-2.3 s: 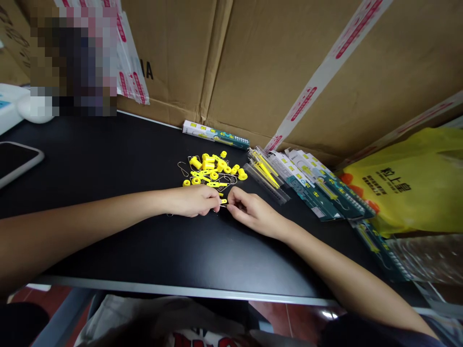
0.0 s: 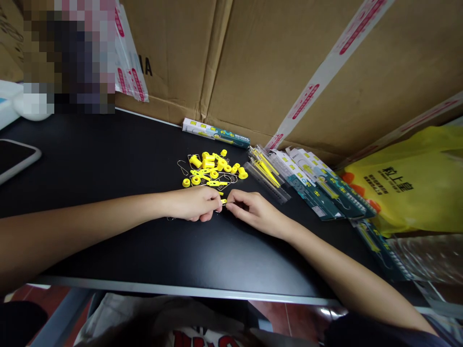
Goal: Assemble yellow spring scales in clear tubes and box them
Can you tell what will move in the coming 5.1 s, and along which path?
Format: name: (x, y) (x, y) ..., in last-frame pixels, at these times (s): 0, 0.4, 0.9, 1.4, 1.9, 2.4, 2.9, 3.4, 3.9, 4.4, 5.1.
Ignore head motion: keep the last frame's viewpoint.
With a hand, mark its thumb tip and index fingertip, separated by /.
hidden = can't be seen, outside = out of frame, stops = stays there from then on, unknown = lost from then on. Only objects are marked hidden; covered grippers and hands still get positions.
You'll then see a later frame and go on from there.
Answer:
yellow scale rod with metal spring: (222, 201) (223, 203) (223, 202) (223, 204) (223, 202) (222, 202) (225, 202) (228, 200) (233, 199) (221, 198) (229, 215)
metal wire hook: hidden (228, 207) hidden hidden hidden hidden hidden hidden hidden (233, 201) (233, 225)
left hand: (217, 207)/(218, 213) (217, 205)/(218, 214) (220, 205)/(219, 215) (224, 206)/(217, 213) (224, 204)/(218, 211) (222, 204)/(216, 209) (227, 204)/(218, 212) (227, 204)/(226, 207) (231, 201)/(225, 207) (241, 211)/(212, 212) (231, 232)/(216, 221)
right hand: (227, 207)/(231, 212) (229, 206)/(227, 211) (230, 205)/(232, 211) (226, 204)/(231, 210) (227, 201)/(234, 209) (228, 200)/(235, 208) (229, 201)/(235, 209) (233, 198)/(240, 208) (236, 202)/(237, 209) (226, 206)/(229, 203) (228, 211)/(229, 213)

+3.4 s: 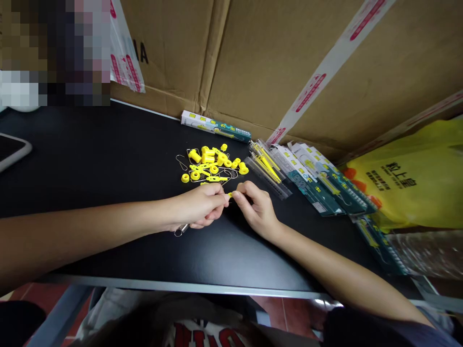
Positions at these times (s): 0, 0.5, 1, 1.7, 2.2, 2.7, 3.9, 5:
yellow scale rod with metal spring: (229, 196) (233, 195) (221, 194) (229, 211) (232, 221) (230, 220) (233, 161) (211, 155)
metal wire hook: hidden hidden (234, 197) (233, 221) (235, 229) (239, 213) (253, 191) hidden
left hand: (227, 200)/(226, 204) (231, 197)/(225, 203) (241, 207)/(212, 208) (231, 229)/(215, 217) (231, 236)/(217, 219) (231, 224)/(211, 222) (219, 164)/(212, 127) (214, 157)/(222, 162)
right hand: (234, 194)/(241, 204) (237, 198)/(238, 205) (226, 202)/(229, 199) (228, 207)/(229, 209) (227, 201)/(241, 216) (232, 185)/(247, 210) (251, 168)/(247, 186) (234, 189)/(231, 194)

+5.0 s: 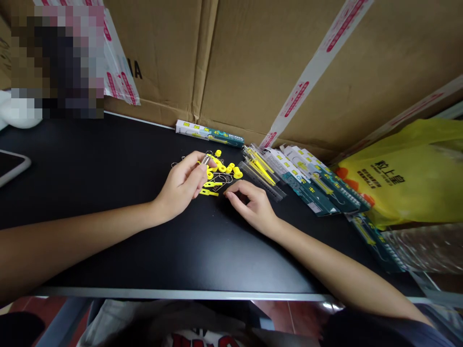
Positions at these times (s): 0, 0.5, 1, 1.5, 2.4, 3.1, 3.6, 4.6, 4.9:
yellow scale rod with metal spring: (204, 162) (209, 169) (209, 182) (207, 182) (217, 191) (218, 189) hidden hidden hidden
flat yellow slotted link: (208, 193) (213, 195) (219, 195) (227, 184) (237, 194) (235, 197) stops
left hand: (206, 164)/(215, 169) (214, 170)/(217, 176) (221, 183)/(222, 183) (223, 184)/(211, 191) (222, 194)/(220, 192) (219, 191)/(216, 190) stops
right hand: (228, 194)/(226, 199) (220, 202)/(220, 198) (222, 198)/(224, 199) (235, 185)/(237, 187) (236, 189)/(239, 197) (232, 192)/(236, 202) (232, 191)/(239, 202) (229, 193)/(235, 207) (230, 194)/(238, 207)

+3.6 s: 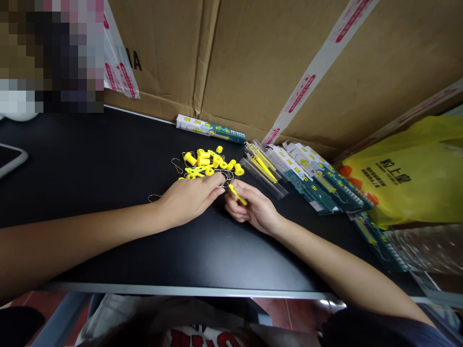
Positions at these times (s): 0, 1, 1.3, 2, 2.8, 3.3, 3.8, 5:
metal wire hook: (153, 198) (153, 199) (153, 199) (154, 199) (163, 189) hidden hidden hidden
flat yellow slotted link: (237, 195) (234, 196) (235, 196) (234, 196) (230, 197) (226, 193) (231, 191) (229, 194)
left hand: (219, 189)/(215, 188) (219, 190)/(216, 190) (218, 188)/(217, 188) (221, 189)/(218, 189) (223, 188)/(219, 195) (224, 186)/(217, 200) (222, 187)/(213, 201) (222, 185)/(219, 196)
right hand: (233, 188)/(240, 199) (230, 189)/(236, 204) (230, 190)/(239, 204) (229, 195)/(238, 204) (228, 188)/(229, 202) (227, 195)/(228, 202) (231, 195)/(230, 197) (257, 179)/(267, 177)

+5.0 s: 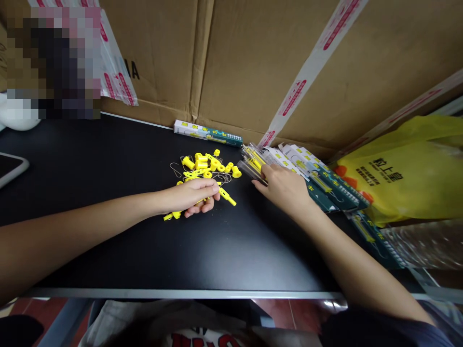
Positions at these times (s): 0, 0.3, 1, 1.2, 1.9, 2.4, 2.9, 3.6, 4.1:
yellow scale rod with metal spring: (195, 203) (195, 202) (195, 202) (195, 203) (195, 203) (197, 205) (204, 205) (225, 194) (232, 190)
flat yellow slotted link: (227, 197) (226, 179) (226, 179) (226, 179) (229, 180) (232, 183) (249, 176) (266, 183) (283, 163)
clear plastic tube: (253, 174) (253, 174) (251, 170) (249, 169) (275, 156) (251, 172) (262, 167) (276, 178) (285, 160)
left hand: (220, 188)/(217, 199) (219, 185)/(220, 194) (219, 185)/(219, 194) (218, 186)/(219, 194) (219, 188)/(219, 195) (213, 195)/(222, 188) (224, 196)/(230, 161) (225, 190)/(230, 181) (226, 185)/(229, 187)
right hand: (254, 181)/(264, 179) (254, 181)/(264, 179) (251, 178)/(260, 181) (249, 175)/(252, 175) (275, 151)/(266, 163) (249, 172)/(245, 177) (254, 172)/(249, 172) (236, 193)/(232, 187) (251, 178)/(248, 174)

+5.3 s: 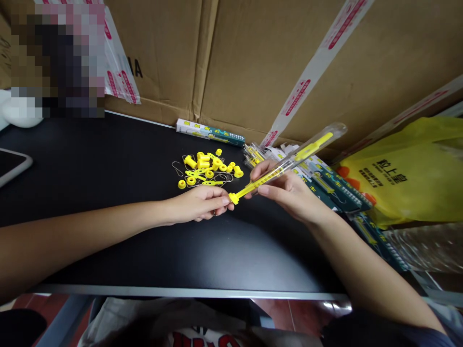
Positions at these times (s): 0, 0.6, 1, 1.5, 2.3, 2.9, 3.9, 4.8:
yellow scale rod with metal spring: (250, 188) (252, 189) (253, 188) (255, 188) (251, 192) (250, 192) (248, 190) (218, 166)
flat yellow slotted link: (313, 147) (320, 153) (322, 154) (328, 153) (323, 165) (311, 167) (294, 169) (268, 155)
clear plastic tube: (291, 161) (285, 170) (285, 170) (286, 171) (284, 178) (278, 179) (268, 180) (240, 160)
left hand: (236, 199)/(230, 211) (236, 199)/(228, 211) (236, 198)/(227, 210) (236, 199)/(228, 209) (236, 201)/(226, 209) (238, 204)/(226, 211) (234, 199)/(224, 207) (209, 159)/(194, 176)
right hand: (258, 186)/(255, 178) (248, 194)/(246, 185) (247, 195)/(245, 187) (247, 194)/(248, 186) (241, 198)/(247, 191) (242, 196)/(245, 192) (240, 196)/(236, 187) (230, 181)/(229, 178)

